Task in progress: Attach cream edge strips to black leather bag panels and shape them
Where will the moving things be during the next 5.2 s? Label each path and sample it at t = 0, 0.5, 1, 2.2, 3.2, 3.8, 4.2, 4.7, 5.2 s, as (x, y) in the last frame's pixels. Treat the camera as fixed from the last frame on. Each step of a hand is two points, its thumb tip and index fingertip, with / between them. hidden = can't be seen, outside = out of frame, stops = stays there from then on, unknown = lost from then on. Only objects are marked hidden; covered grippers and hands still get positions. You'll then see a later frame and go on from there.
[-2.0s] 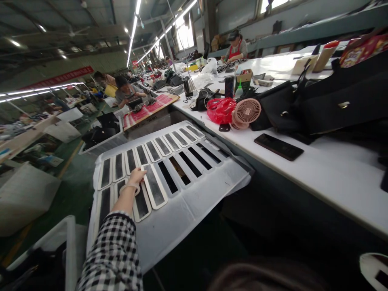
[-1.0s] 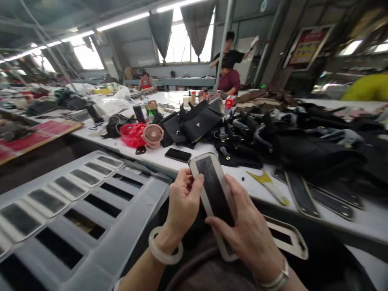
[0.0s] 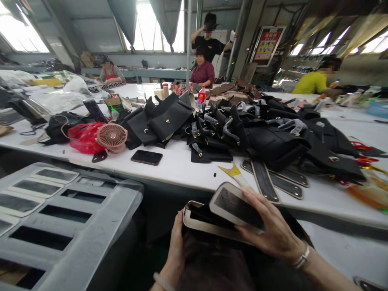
cream-edged dark oblong base panel: (239, 209) (225, 220) (230, 227) (230, 227) (228, 224) stops
black leather bag body with cream lining: (218, 232) (213, 240) (212, 249) (210, 249) (220, 244) (220, 245) (221, 245) (212, 244) (212, 244)
right hand: (244, 221)/(246, 194) (229, 233)/(211, 201) (226, 240)/(211, 217) (223, 241)/(206, 228) (222, 205)/(221, 209) (219, 204)/(220, 211) (217, 200)/(217, 205) (216, 220)/(212, 219) (214, 223)/(208, 219)

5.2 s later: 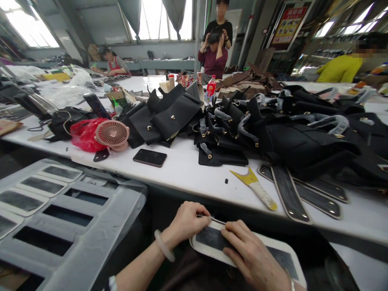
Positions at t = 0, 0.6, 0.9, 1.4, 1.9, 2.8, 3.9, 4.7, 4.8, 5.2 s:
cream-edged dark oblong base panel: (246, 250) (245, 250) (244, 250) (243, 250) (244, 251) (243, 248) (246, 252) (242, 247) (240, 246) (235, 243)
black leather bag body with cream lining: (223, 271) (221, 272) (216, 273) (216, 272) (212, 269) (221, 271) (213, 269) (254, 280) (254, 281) (236, 221)
left hand: (207, 220)/(213, 221) (202, 209)/(209, 215) (189, 213)/(202, 214) (190, 215)/(201, 213) (187, 217)/(200, 212) (201, 224)/(201, 213) (199, 224)/(198, 211) (226, 246)/(242, 244) (236, 253)/(245, 248) (265, 286)/(271, 259)
right hand: (227, 246)/(219, 241) (229, 252)/(216, 235) (228, 254)/(213, 237) (225, 254)/(210, 239) (222, 248)/(203, 230) (209, 214)/(207, 220) (219, 266)/(213, 239) (299, 239)/(288, 236) (300, 239)/(290, 242) (267, 236)/(253, 240)

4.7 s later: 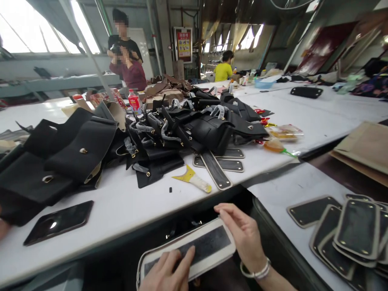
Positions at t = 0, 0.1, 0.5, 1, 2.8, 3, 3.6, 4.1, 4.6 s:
cream-edged dark oblong base panel: (189, 254) (191, 251) (190, 249) (197, 245) (187, 257) (187, 257) (183, 258) (183, 260) (186, 258)
black leather bag body with cream lining: (203, 280) (207, 276) (186, 226) (190, 226) (186, 228) (177, 230) (180, 229) (179, 230) (195, 281)
left hand: (179, 265)/(192, 248) (189, 263)/(195, 249) (217, 270)/(215, 240) (223, 264)/(223, 237) (226, 247)/(227, 235) (221, 245)/(224, 240) (228, 249)/(223, 235) (227, 249)/(223, 236) (215, 221)/(227, 214)
right hand: (219, 212)/(216, 213) (225, 207)/(223, 213) (214, 218)/(206, 231) (216, 219)/(206, 224) (217, 213)/(210, 228) (220, 213)/(214, 226) (227, 234)/(230, 237) (223, 232)/(230, 247) (226, 240)/(229, 237)

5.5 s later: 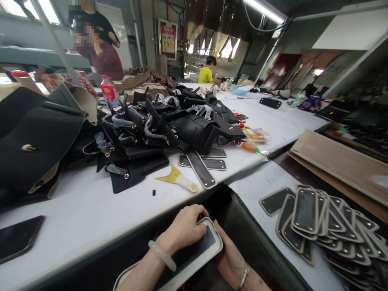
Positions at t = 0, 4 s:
black leather bag body with cream lining: (197, 279) outside
left hand: (202, 226)/(209, 222) outside/(130, 270)
right hand: (214, 222)/(203, 228) outside

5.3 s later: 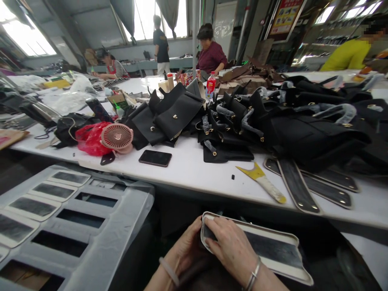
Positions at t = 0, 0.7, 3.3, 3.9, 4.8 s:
black leather bag body with cream lining: (221, 273) (242, 272) (273, 271) (277, 278) (268, 272)
left hand: (202, 221)/(211, 220) (206, 223)/(207, 213) (273, 233)/(281, 236) (269, 239)/(282, 236) (266, 234)/(278, 236)
right hand: (210, 238)/(203, 226) (241, 229)/(239, 222) unknown

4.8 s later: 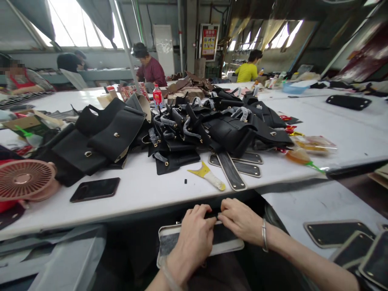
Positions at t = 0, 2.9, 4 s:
black leather bag body with cream lining: (215, 260) (183, 224) (201, 271)
left hand: (210, 226)/(219, 223) (175, 221)/(177, 225) (179, 231)/(165, 237)
right hand: (218, 215)/(223, 227) (185, 228)/(176, 225) (194, 229)/(185, 222)

